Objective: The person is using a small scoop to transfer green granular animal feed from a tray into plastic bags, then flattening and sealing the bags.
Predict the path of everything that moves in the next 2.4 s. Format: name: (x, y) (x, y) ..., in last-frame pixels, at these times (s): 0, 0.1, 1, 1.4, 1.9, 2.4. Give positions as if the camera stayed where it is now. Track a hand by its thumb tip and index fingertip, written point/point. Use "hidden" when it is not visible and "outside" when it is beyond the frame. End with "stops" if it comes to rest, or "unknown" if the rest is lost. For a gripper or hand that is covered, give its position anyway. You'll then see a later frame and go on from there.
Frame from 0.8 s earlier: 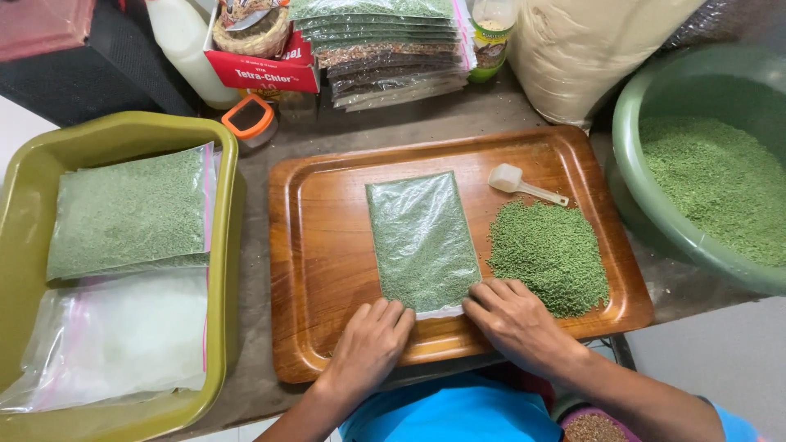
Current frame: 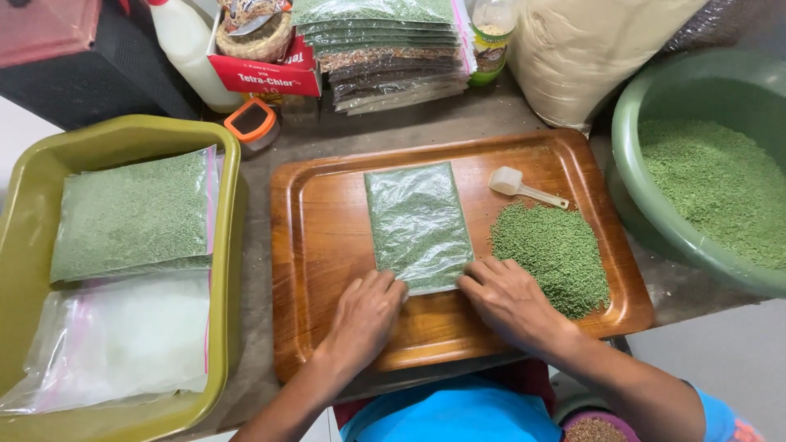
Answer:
left hand: (388, 300)/(400, 296) (386, 296)/(396, 298) (441, 288)/(433, 290) (454, 291)/(449, 285) (462, 281)/(455, 283) (465, 282)/(459, 282)
right hand: (479, 286)/(465, 281) (483, 282)/(479, 286) (481, 289)/(485, 285) stops

